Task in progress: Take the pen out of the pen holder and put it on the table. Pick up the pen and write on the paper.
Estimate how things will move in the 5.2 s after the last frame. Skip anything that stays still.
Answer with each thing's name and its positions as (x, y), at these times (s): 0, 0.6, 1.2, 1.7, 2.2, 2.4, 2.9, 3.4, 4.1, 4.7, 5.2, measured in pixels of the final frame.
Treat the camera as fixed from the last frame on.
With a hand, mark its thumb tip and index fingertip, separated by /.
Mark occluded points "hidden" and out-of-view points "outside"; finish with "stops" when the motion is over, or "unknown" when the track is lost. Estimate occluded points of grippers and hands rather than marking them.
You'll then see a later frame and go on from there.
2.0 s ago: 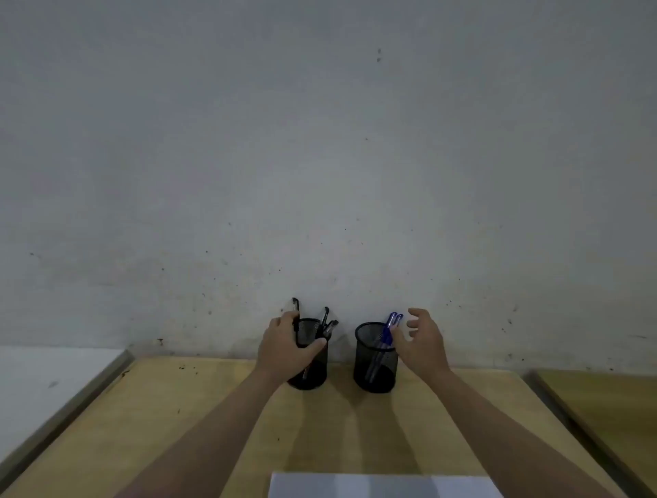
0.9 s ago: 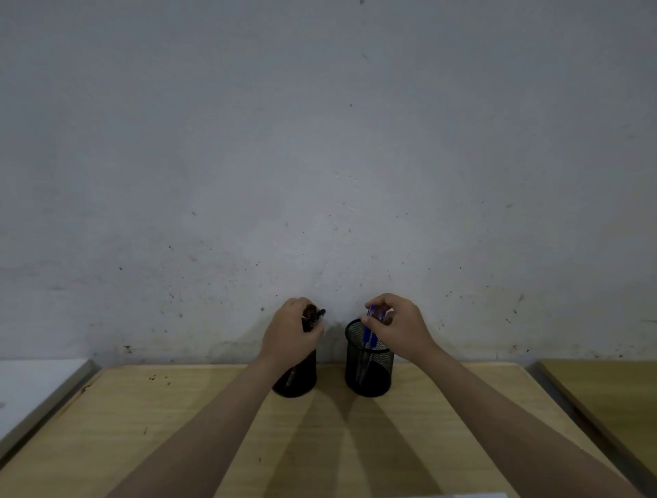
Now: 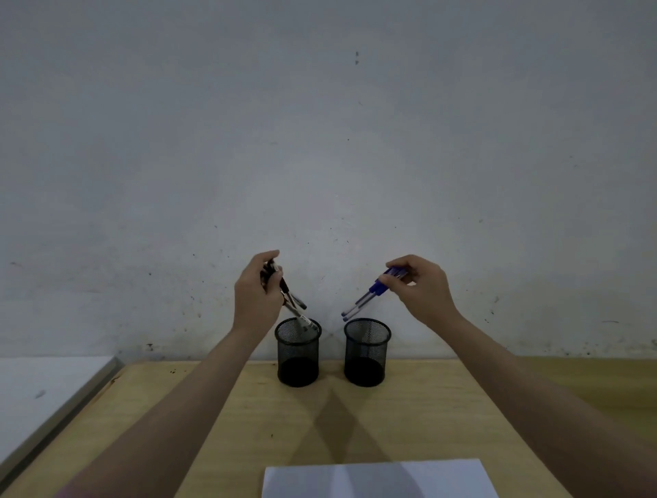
bunch of black pens: (287, 297) (287, 401) (303, 410) (286, 407) stops
bunch of blue pens: (375, 292) (373, 398) (379, 417) (380, 423) stops
black pen with barcode label: hidden hidden hidden hidden (298, 425) (300, 424) (317, 429) (352, 403) (342, 421) (423, 405) (389, 430)
pen cap with black clip: hidden hidden hidden hidden hidden hidden hidden hidden (280, 427) (213, 423) (251, 444)
left hand: (277, 271)/(279, 255) (266, 374)/(261, 361) (280, 391)/(277, 386) (280, 445)/(272, 411) outside/(282, 463) outside/(282, 462) (268, 466)/(263, 427) (304, 440)/(307, 424) (288, 436)/(288, 435) (209, 430)/(207, 430) (249, 447)/(248, 440)
right hand: (382, 277)/(386, 269) (390, 381)/(394, 374) (385, 398)/(388, 396) (353, 409)/(352, 403) (311, 433)/(312, 428) (314, 429)/(310, 423) (343, 419)/(338, 424) (343, 402)/(340, 392) (322, 420)/(318, 419) (395, 391)/(390, 396) (357, 427)/(358, 425)

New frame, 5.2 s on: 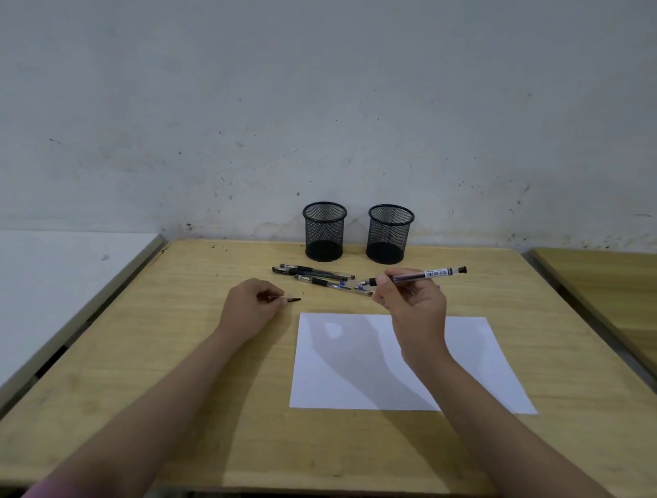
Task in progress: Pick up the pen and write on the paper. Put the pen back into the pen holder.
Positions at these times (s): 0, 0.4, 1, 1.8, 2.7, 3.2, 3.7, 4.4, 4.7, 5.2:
black pen with barcode label: (411, 277) (390, 288) (341, 297) (339, 297) (344, 296) (360, 291) (357, 274) (359, 267) (361, 268) (332, 265)
pen cap with black clip: (286, 300) (294, 301) (286, 294) (286, 294) (286, 294) (287, 294) (292, 280) (304, 272) (302, 270) hidden
left hand: (285, 299)/(284, 294) (299, 325)/(300, 305) (301, 357)/(307, 326) (302, 355)/(307, 325) (302, 356)/(307, 325) (284, 297)/(287, 280) (293, 284)/(294, 276) (309, 275)/(312, 267) (309, 271)/(312, 266) (301, 263)/(306, 259)
right hand: (381, 277)/(383, 274) (360, 283)/(363, 286) (317, 299)/(328, 303) (317, 302)/(328, 305) (323, 303)/(330, 305) (334, 283)/(337, 286) (330, 267)/(333, 271) (329, 265)/(334, 267) (332, 265)/(338, 265) (319, 268)/(327, 259)

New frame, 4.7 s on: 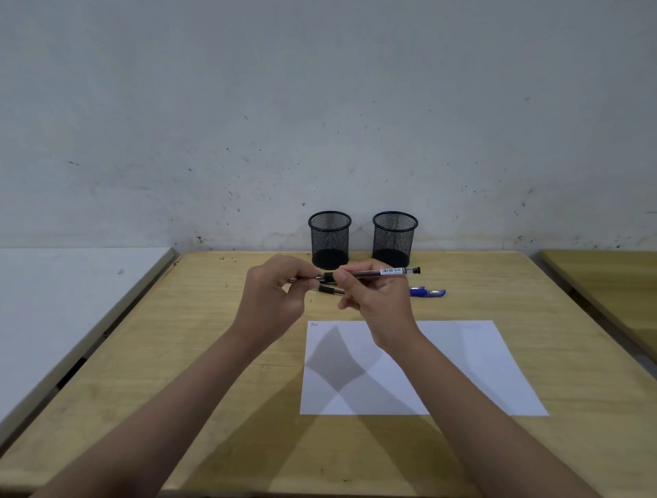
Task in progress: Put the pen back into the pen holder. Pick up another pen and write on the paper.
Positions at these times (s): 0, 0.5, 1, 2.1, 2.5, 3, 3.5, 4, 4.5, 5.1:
black pen with barcode label: (363, 274) (336, 273) (362, 192) (336, 220) stops
black pen with clear barrel: hidden hidden (342, 286) (342, 286) (327, 286) (332, 286) (341, 273) (370, 270) (475, 240) (404, 281)
pen cap with black clip: hidden hidden hidden hidden hidden hidden hidden (328, 287) (244, 282) (289, 306)
left hand: (313, 279)/(316, 274) (306, 271)/(310, 268) (326, 228)/(310, 208) (322, 257)/(305, 236) (304, 316)/(290, 294) (294, 308)/(284, 285) (309, 290)/(316, 283) (328, 292)/(335, 279) (245, 284)/(250, 273) (291, 308)/(289, 297)
right hand: (335, 273)/(341, 272) (323, 276)/(330, 267) (365, 185)/(373, 147) (340, 247)/(340, 247) (325, 288)/(326, 287) (328, 288)/(327, 285) (343, 275)/(349, 274) (339, 276)/(336, 279) (423, 234)/(418, 239) (365, 280)/(362, 278)

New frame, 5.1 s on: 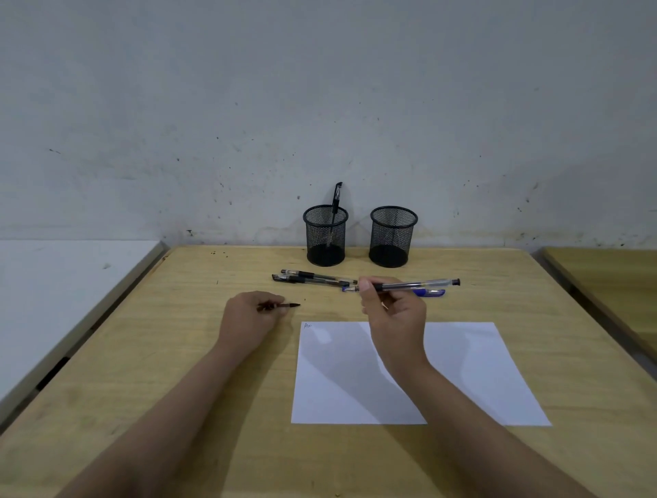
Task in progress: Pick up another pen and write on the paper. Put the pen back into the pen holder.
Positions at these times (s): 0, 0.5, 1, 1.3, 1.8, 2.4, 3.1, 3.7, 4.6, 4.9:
black pen with clear barrel: (404, 285) (379, 302) (350, 300) (353, 302) (356, 300) (359, 302) (368, 298) (355, 285) (362, 269) (329, 259)
pen cap with black clip: (282, 305) (281, 307) (281, 307) (281, 307) (281, 307) (281, 307) (281, 307) (291, 291) (297, 287) hidden
left hand: (284, 307)/(283, 296) (312, 364)/(310, 328) (310, 364)/(311, 326) (311, 364)/(310, 325) (310, 365)/(311, 327) (310, 366)/(311, 328) (289, 321)/(290, 298) (291, 296)/(293, 289) (307, 286)/(310, 275) (303, 263)/(305, 252)
right hand: (362, 281)/(359, 280) (335, 299)/(336, 300) (319, 302)/(332, 310) (326, 305)/(334, 311) (327, 307)/(337, 311) (332, 307)/(341, 310) (337, 293)/(342, 298) (334, 280)/(331, 285) (333, 270)/(333, 273) (321, 267)/(343, 286)

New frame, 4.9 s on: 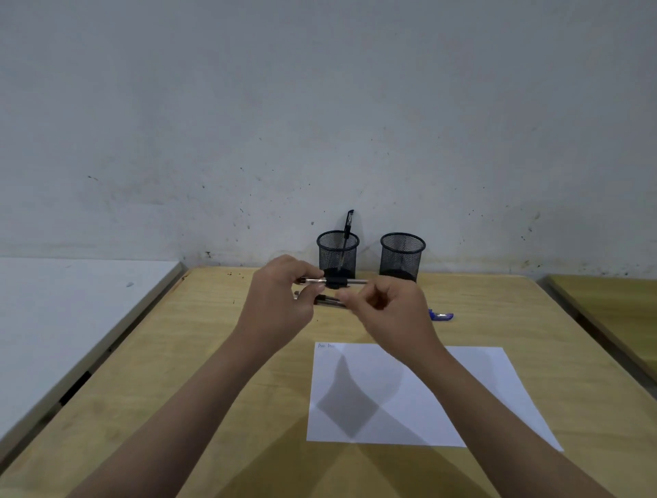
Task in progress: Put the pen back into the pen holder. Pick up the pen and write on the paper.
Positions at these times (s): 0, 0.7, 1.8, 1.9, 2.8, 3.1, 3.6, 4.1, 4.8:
black pen with clear barrel: (344, 281) (373, 213) (344, 251) stops
black pen with dark barrel: hidden (332, 301) (332, 301) (332, 301) (338, 291) (356, 303) (376, 303) (451, 279) (404, 306)
pen cap with black clip: hidden hidden hidden hidden hidden hidden (325, 310) (270, 311) (297, 323)
left hand: (319, 284)/(322, 274) (332, 254)/(317, 235) (321, 282)/(307, 265) (312, 304)/(298, 283) (312, 314)/(302, 291) (319, 310)/(318, 295) (332, 312)/(337, 298) (271, 315)/(271, 308) (304, 326)/(298, 309)
right hand: (338, 288)/(357, 307) (369, 208)/(390, 174) (341, 287)/(340, 288) (341, 299)/(341, 301) (370, 295)/(367, 296) (385, 298)/(384, 298) (351, 302)/(349, 300) (409, 270)/(407, 272) (369, 305)/(369, 303)

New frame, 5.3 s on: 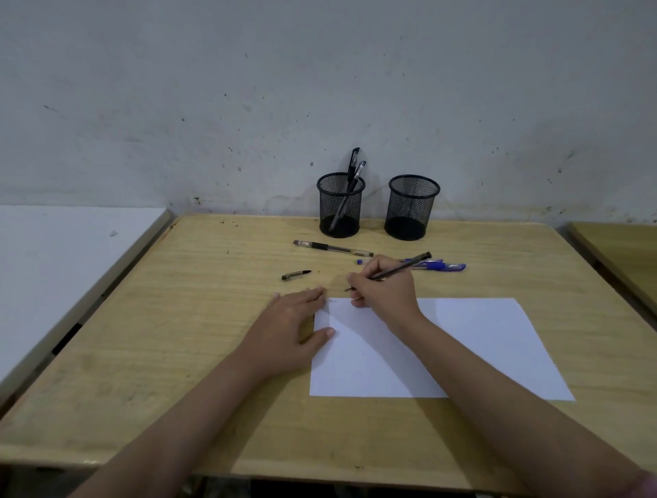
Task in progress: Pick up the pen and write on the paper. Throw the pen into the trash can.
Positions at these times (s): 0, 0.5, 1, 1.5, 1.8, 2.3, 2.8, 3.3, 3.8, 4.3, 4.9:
black pen with dark barrel: (389, 272) (382, 276) (380, 275) (382, 275) (384, 276) (393, 272) (384, 263) (385, 252) (404, 240) (426, 252) outside
pen cap with black clip: (296, 274) (296, 274) (296, 274) (296, 274) (296, 274) (296, 274) (307, 262) (328, 257) (342, 256) hidden hidden
left hand: (333, 328)/(327, 289) (332, 329)/(323, 287) (332, 329)/(323, 287) (331, 328)/(323, 288) (333, 328)/(323, 288) (308, 289)/(301, 267) (305, 265)/(305, 258) (331, 262)/(339, 250) (344, 254)/(355, 248) (385, 245)/(398, 235) outside
right hand: (350, 276)/(360, 281) (352, 279)/(363, 285) (351, 280)/(362, 285) (353, 280)/(364, 284) (356, 282)/(369, 285) (355, 264)/(368, 274) (349, 254)/(353, 255) (355, 249)/(360, 253) (373, 232)/(374, 248) (425, 257)/(414, 245) outside

